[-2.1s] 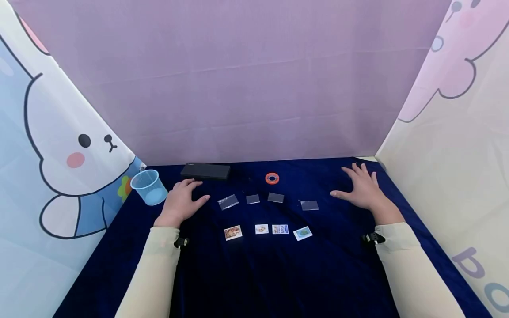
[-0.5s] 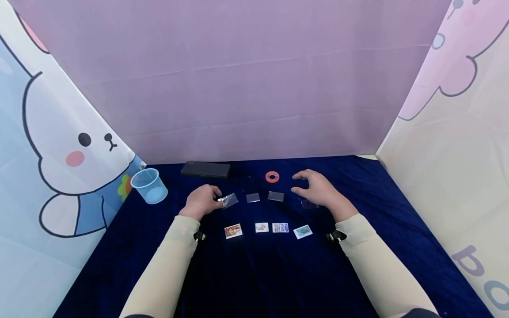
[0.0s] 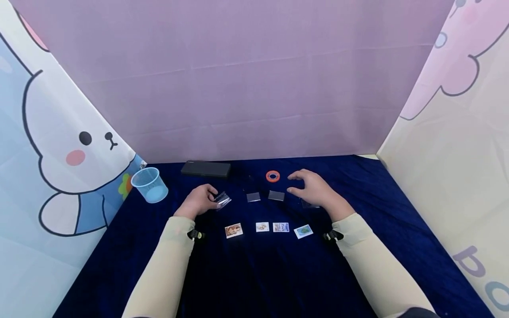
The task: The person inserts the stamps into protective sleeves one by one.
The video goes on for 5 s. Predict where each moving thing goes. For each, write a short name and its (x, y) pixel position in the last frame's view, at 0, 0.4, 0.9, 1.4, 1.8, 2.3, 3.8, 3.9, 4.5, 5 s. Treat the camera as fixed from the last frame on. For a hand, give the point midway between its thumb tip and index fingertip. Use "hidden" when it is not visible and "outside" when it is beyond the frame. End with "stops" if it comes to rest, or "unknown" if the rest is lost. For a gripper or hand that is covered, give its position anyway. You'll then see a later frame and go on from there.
clear plastic sleeve: (222, 200) (215, 202) (205, 187) (201, 177) (200, 174) (203, 172) stops
orange-brown picture stamp: (233, 231) (233, 231) (233, 231) (233, 231) (233, 231) (233, 231) (233, 230) (233, 229) (241, 224) (254, 208)
left hand: (216, 201) (210, 199) (200, 184) (195, 178) (194, 174) stops
right hand: (287, 184) (281, 184) (270, 187) (253, 199) (241, 209) (234, 221) (236, 232) (236, 231) (245, 224) (255, 207)

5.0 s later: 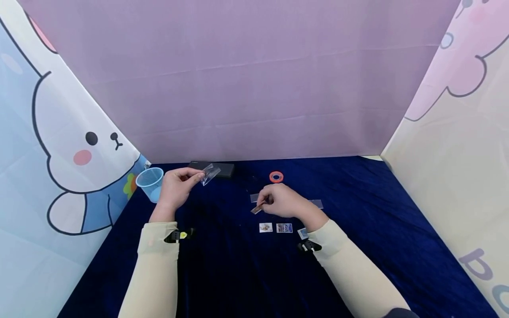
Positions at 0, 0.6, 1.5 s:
clear plastic sleeve: (210, 174) (210, 173) (225, 176)
orange-brown picture stamp: (258, 208) (276, 189) (283, 175)
left hand: (202, 174) (202, 174) (217, 176)
right hand: (259, 208) (277, 189) (288, 173)

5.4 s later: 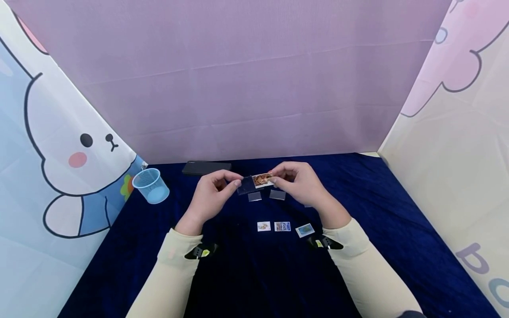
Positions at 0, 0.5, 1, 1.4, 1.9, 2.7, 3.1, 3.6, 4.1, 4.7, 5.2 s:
orange-brown picture stamp: (262, 180) (262, 181) (259, 183) (259, 184) (258, 185) (259, 184) (257, 184) (257, 185) (257, 186) (258, 187) (253, 185)
left hand: (240, 181) (240, 182) (241, 183) (241, 182) (242, 183) stops

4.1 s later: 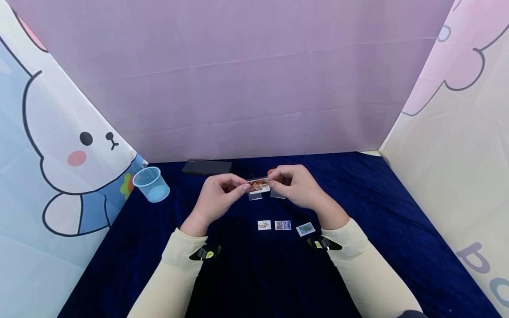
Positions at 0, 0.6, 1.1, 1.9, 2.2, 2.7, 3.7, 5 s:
clear plastic sleeve: (258, 185) (258, 185) (255, 183) (229, 179) (226, 184) (222, 193) (222, 199) (223, 199)
orange-brown picture stamp: (258, 185) (259, 186) (254, 184) (228, 180) (225, 184) (221, 193) (221, 199) (221, 199)
left hand: (247, 187) (248, 188) (244, 185) (219, 181) (216, 185) (213, 193) (211, 198) (212, 198)
right hand: (267, 184) (268, 185) (267, 182) (270, 188) (269, 193) (268, 206) (265, 221) (268, 223)

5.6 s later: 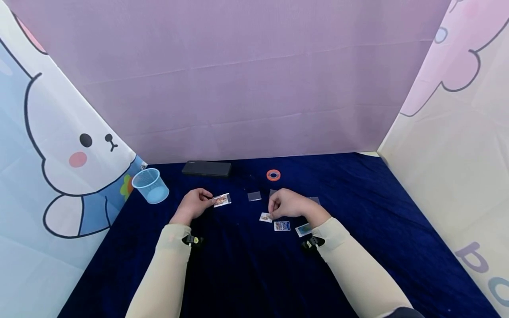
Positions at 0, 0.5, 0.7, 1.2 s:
white stamp with small orange figure: (266, 217) (272, 202) (275, 195) (281, 186)
left hand: (211, 200) (212, 195) (215, 194) (230, 193)
right hand: (270, 217) (273, 199) (276, 192) (282, 183)

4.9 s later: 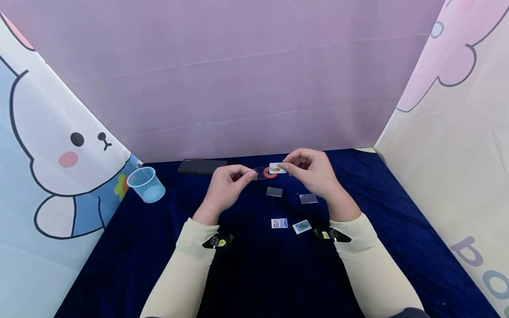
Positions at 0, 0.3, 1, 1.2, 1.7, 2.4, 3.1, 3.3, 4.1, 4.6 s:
white stamp with small orange figure: (278, 168) (277, 168) (274, 171) (273, 171) (272, 173) stops

